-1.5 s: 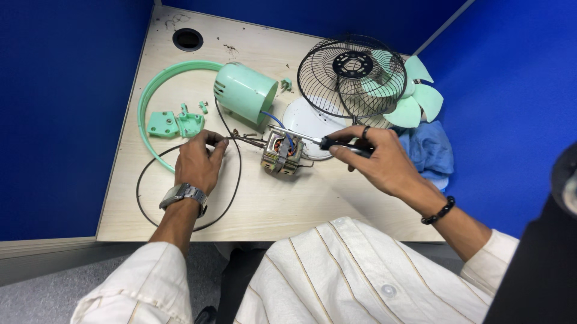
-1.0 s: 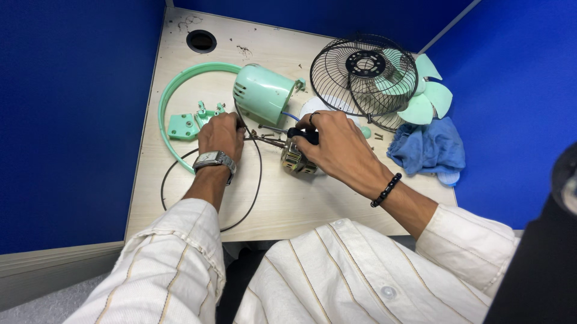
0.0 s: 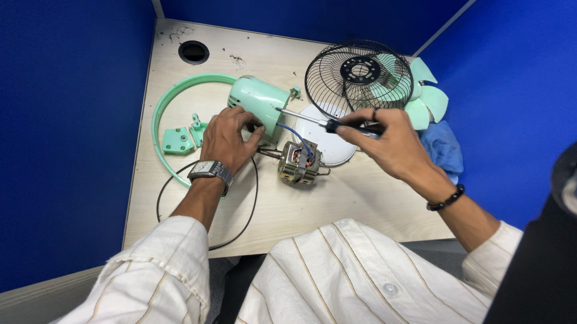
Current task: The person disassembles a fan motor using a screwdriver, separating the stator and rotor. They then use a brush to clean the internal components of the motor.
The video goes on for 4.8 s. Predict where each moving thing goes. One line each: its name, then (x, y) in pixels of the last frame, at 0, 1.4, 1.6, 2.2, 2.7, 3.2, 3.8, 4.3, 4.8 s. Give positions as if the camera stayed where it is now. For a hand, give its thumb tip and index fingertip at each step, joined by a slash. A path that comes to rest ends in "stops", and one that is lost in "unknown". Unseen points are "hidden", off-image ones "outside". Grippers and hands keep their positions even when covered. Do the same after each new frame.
black-handled screwdriver: (330, 125) (331, 182) (328, 184) (327, 180) (326, 180) (328, 177) (343, 183) (359, 180) (329, 167)
metal fan motor with rotor shaft: (299, 163) (271, 150) (264, 150) (273, 140) (259, 140) (270, 139) (286, 146) (296, 140) (293, 143)
mint green motor housing: (258, 103) (258, 103) (258, 103) (236, 78) (229, 78) (235, 86) stops
left hand: (264, 131)/(255, 120) (285, 138)/(283, 131) (281, 135)/(281, 132) (286, 143)/(253, 129) (266, 145)/(262, 109) (276, 128)/(274, 119) (305, 137)/(296, 126) (294, 178)/(284, 116) (278, 176)/(290, 115)
right hand: (344, 132)/(342, 125) (341, 188)/(339, 182) (340, 190)/(337, 184) (337, 186)/(336, 183) (336, 186)/(335, 183) (337, 183)/(337, 179) (351, 189)/(350, 183) (369, 186)/(368, 182) (334, 175)/(334, 167)

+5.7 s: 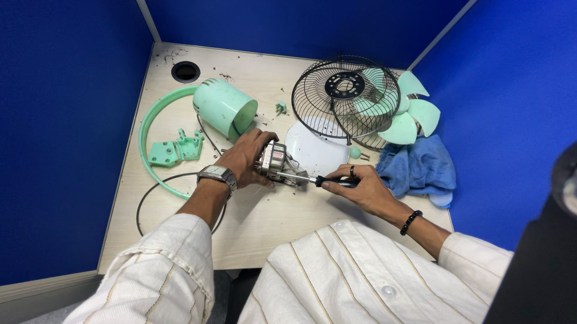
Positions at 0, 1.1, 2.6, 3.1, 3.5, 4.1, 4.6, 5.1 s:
right hand: (325, 188)/(325, 183) (324, 186)/(324, 182) (322, 193)/(328, 191) (319, 195)/(335, 201) (322, 188)/(336, 183) (322, 186)/(329, 177) (320, 189)/(323, 176) (321, 190)/(329, 179)

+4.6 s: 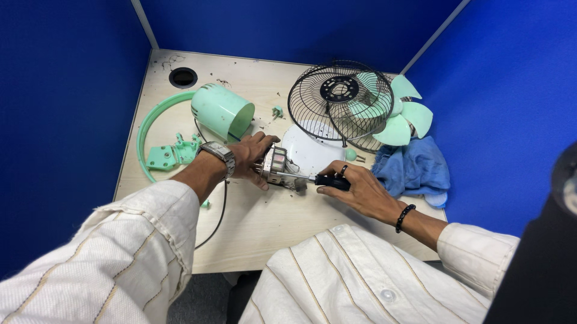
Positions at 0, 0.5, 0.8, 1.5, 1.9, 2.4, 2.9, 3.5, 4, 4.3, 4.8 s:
left hand: (263, 194)/(276, 142) (264, 192)/(276, 139) (265, 193)/(277, 140) (261, 180)/(275, 137) (263, 174)/(277, 136) (267, 168)/(276, 134) (264, 170)/(277, 133) (265, 169)/(277, 132) (262, 166)/(276, 132) stops
right hand: (318, 190)/(322, 178) (319, 191)/(327, 181) (322, 186)/(327, 177) (328, 196)/(334, 187) (320, 195)/(326, 186) (320, 191)/(321, 178) (324, 187)/(323, 176) (322, 188)/(326, 179) stops

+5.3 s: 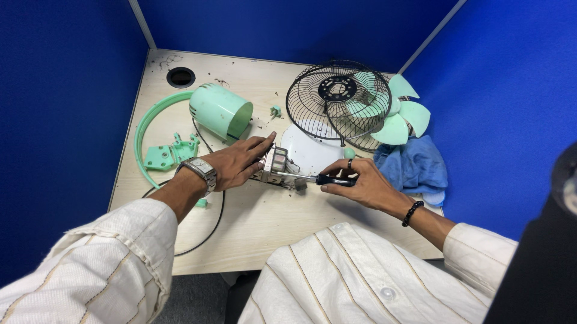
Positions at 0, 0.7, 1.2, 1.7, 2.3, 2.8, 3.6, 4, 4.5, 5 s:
left hand: (262, 164)/(272, 134) (258, 170)/(273, 135) (258, 166)/(273, 133) (259, 165)/(274, 132) (262, 173)/(269, 139) (257, 170)/(269, 139) (260, 169)/(269, 139) (258, 163)/(269, 139) (259, 155)/(266, 139) (243, 177)/(236, 150)

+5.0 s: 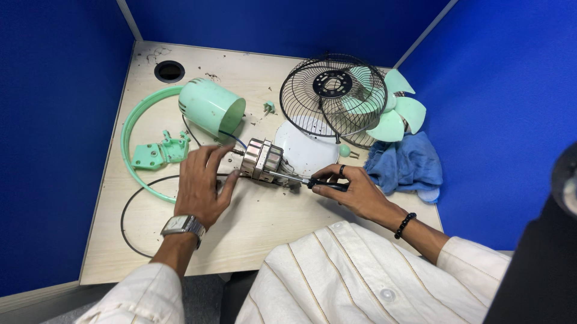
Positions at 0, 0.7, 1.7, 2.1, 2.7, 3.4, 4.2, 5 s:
black-handled screwdriver: (310, 183) (316, 195) (340, 207) (353, 186) (340, 187) stops
metal fan motor with rotor shaft: (261, 159) (261, 159) (262, 161) (264, 163) (279, 159) (232, 137) (238, 121) (168, 135)
metal motor end cap: hidden hidden hidden hidden (297, 157) (312, 161) (304, 200) (296, 200)
stator with copper windings: hidden hidden hidden hidden hidden (246, 135) (251, 120) (248, 101)
mint green motor housing: (212, 108) (212, 108) (212, 108) (212, 108) (212, 108) (182, 113) (169, 101) (168, 103)
left hand: (236, 175)/(228, 147) (234, 193)/(227, 184) (253, 195)/(256, 139) (245, 183)/(258, 146) (266, 187)/(272, 147) (238, 162)/(228, 115) (241, 147)/(235, 101) (191, 160)/(159, 112)
right hand: (315, 191)/(315, 182) (322, 202)/(320, 194) (344, 217)/(344, 205) (360, 195)/(362, 179) (284, 187)/(282, 135) (297, 192)/(306, 141) (296, 222)/(300, 178) (248, 130)/(246, 84)

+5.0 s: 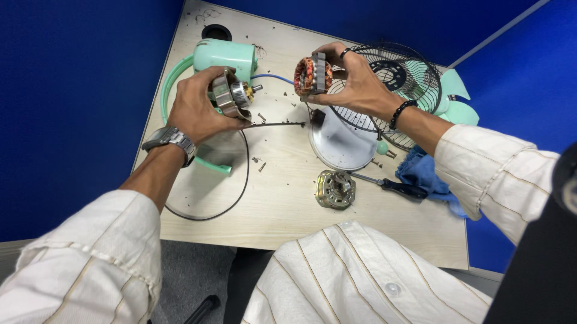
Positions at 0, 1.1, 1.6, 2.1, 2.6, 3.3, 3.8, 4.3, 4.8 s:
metal fan motor with rotor shaft: (232, 95) (286, 123) (297, 155) (306, 143) (302, 138) (302, 144) (305, 144) (275, 157) (270, 153)
stator with copper windings: (312, 75) (290, 85) stops
blue cloth: (424, 176) (424, 176) (424, 176) (449, 167) (509, 101) (470, 111) stops
blue scrub brush: (510, 196) (510, 196) (510, 196) (510, 196) (510, 196) (471, 178) (405, 143) (291, 146) (288, 122)
left hand: (249, 124)/(227, 71) (304, 153)/(292, 107) (288, 180)/(284, 139) (315, 173)/(297, 129) (316, 160)/(291, 126) (320, 165)/(298, 124) (321, 166)/(305, 123) (291, 174)/(259, 140) (287, 169)/(258, 145)
right hand: (310, 103)/(316, 56) (340, 119)/(343, 96) (397, 168)/(401, 157) (473, 166)/(479, 155) (547, 98)/(550, 87) (445, 199)/(476, 185) (385, 150)/(405, 137) (291, 160)/(296, 133) (294, 133)/(289, 107)

